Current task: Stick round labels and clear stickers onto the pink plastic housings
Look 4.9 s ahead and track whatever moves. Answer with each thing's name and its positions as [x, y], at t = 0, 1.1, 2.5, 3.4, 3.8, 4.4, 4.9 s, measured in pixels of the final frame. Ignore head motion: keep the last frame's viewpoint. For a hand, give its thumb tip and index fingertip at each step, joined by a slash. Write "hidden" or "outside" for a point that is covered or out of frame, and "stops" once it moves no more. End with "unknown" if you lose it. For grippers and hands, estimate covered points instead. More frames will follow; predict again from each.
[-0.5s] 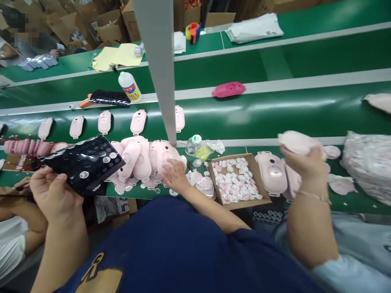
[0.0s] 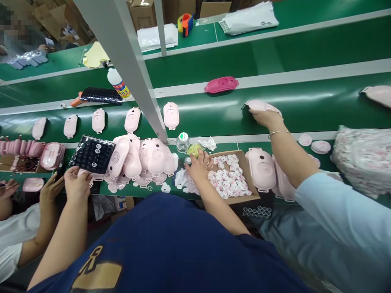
black sticker sheet: [93, 155] [95, 150] [109, 161] stops
small glue bottle with yellow tip: [188, 161] [182, 176] hidden [140, 222] [118, 220] [113, 229] [115, 218]
crumpled white tissue: [207, 143] [207, 143] [212, 137] [152, 215] [170, 205] [144, 201] [135, 196]
left hand: [92, 169]/[77, 168] [94, 172]/[86, 168] unknown
right hand: [188, 163]/[190, 156] [180, 177]/[180, 171] [210, 133]/[210, 138] [152, 215]/[168, 226] [165, 207]/[171, 217] [153, 204]/[140, 210] [145, 207]/[130, 190]

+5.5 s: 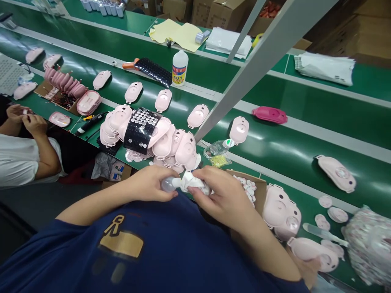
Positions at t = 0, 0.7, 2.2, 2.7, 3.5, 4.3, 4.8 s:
small glue bottle with yellow tip: [170, 184] [146, 171] [134, 148] [149, 129] [156, 139] [171, 176] [179, 163]
crumpled white tissue: [193, 182] [253, 169] [236, 164] stops
pink plastic housing: [239, 129] [239, 129] [283, 127] [180, 146] [183, 144] stops
pink plastic housing: [163, 100] [163, 100] [163, 100] [163, 100] [163, 100] [181, 99] [180, 116]
left hand: [176, 195]/[178, 186] [153, 180]/[151, 175] [141, 151]/[141, 145] [152, 135]/[153, 128] [148, 140]/[160, 131] [184, 98]/[182, 99] [176, 115]/[176, 115]
right hand: [190, 186]/[189, 186] [259, 163]/[255, 178] [268, 133]/[277, 128] [178, 150]/[189, 147] [155, 145]/[162, 135] [166, 169]/[173, 170] [172, 157]/[179, 156]

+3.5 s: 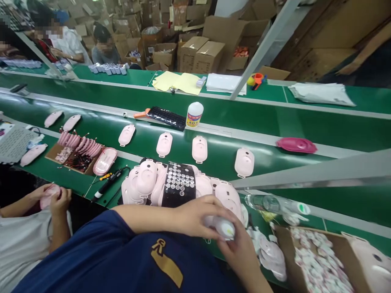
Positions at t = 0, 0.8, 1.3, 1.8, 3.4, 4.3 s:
small glue bottle with yellow tip: [221, 227] [245, 272] [250, 248] [233, 224] [255, 247] hidden
pink plastic housing: [200, 149] [205, 146] [225, 178] [217, 199] [222, 195] [222, 195]
pink plastic housing: [126, 135] [126, 135] [126, 135] [126, 135] [143, 145] [225, 231]
left hand: [224, 244]/[232, 223] [208, 144]/[204, 143] [219, 175]/[216, 172] [214, 201]/[220, 175] [160, 158]/[154, 148] [251, 252]/[227, 220]
right hand: [215, 229]/[218, 211] [234, 261]/[238, 256] [238, 240]/[241, 234] [221, 223]/[222, 211] [249, 243]/[255, 238] [269, 250]/[261, 239]

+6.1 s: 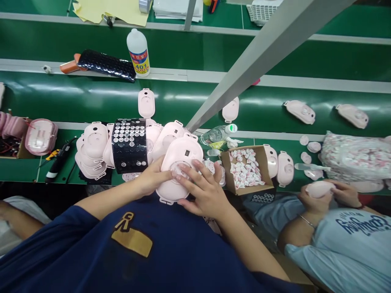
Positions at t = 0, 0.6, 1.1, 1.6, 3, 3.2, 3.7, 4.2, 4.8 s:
pink plastic housing: [178, 168] [125, 149] [115, 151] [167, 160] [207, 173] stops
pink plastic housing: [94, 142] [94, 142] [94, 142] [94, 142] [85, 132] [75, 122] [142, 146] [124, 146] [127, 136]
round pale pink label: [180, 171] [128, 156] [115, 156] [165, 170] [207, 175] stops
left hand: [181, 172]/[181, 158] [125, 156]/[118, 145] [113, 152]/[110, 142] [166, 166]/[166, 151] [85, 134]/[80, 135] [77, 128]/[75, 123] [134, 148]/[139, 132] [115, 148]/[120, 133] [120, 136]/[125, 120]
right hand: [178, 199]/[174, 176] [188, 171]/[184, 166] [206, 177]/[202, 176] [182, 183]/[181, 170] [220, 181]/[219, 175] [221, 175]/[220, 169] [223, 172]/[220, 171] [222, 173]/[222, 170] [227, 168]/[230, 169]

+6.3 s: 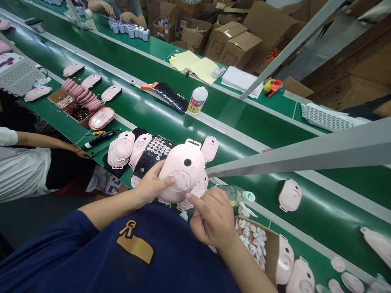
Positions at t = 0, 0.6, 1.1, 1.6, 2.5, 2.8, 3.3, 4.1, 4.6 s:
pink plastic housing: [181, 172] [180, 168] [175, 166] [170, 159] [168, 122] stops
pink plastic housing: [123, 146] [123, 146] [123, 146] [123, 146] [123, 146] [125, 143] [132, 133] [168, 163] [168, 162]
round pale pink label: [181, 181] [179, 179] [178, 179] [170, 171] [167, 123] stops
left hand: [177, 177]/[175, 164] [174, 177]/[175, 161] [170, 172]/[176, 161] [165, 160]/[171, 151] [151, 121]/[146, 121] [124, 143]/[121, 140] [125, 135]/[131, 125] [162, 165]/[169, 155] [162, 169]/[170, 153]
right hand: [199, 206]/[187, 195] [178, 193]/[175, 184] [172, 178]/[170, 175] [164, 180]/[160, 179] [181, 206]/[179, 208] [181, 205]/[177, 200] [163, 163]/[165, 164] [165, 182]/[159, 174] [165, 171]/[163, 166]

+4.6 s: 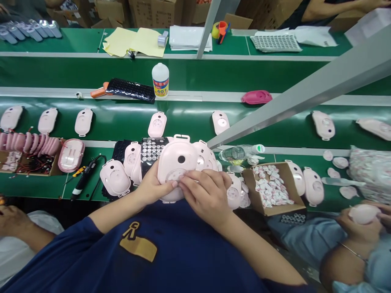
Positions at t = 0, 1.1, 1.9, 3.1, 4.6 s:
pink plastic housing: [177, 168] [126, 122] [148, 119] stops
pink plastic housing: [115, 177] [115, 177] [115, 177] [136, 145] [173, 144]
round pale pink label: [177, 177] [128, 125] [147, 122] stops
left hand: [179, 181]/[173, 158] [131, 126]/[123, 116] unknown
right hand: [183, 181]/[179, 178] [206, 195]/[205, 200] [212, 213]/[211, 214] [247, 192]/[245, 185] [247, 189]/[242, 185]

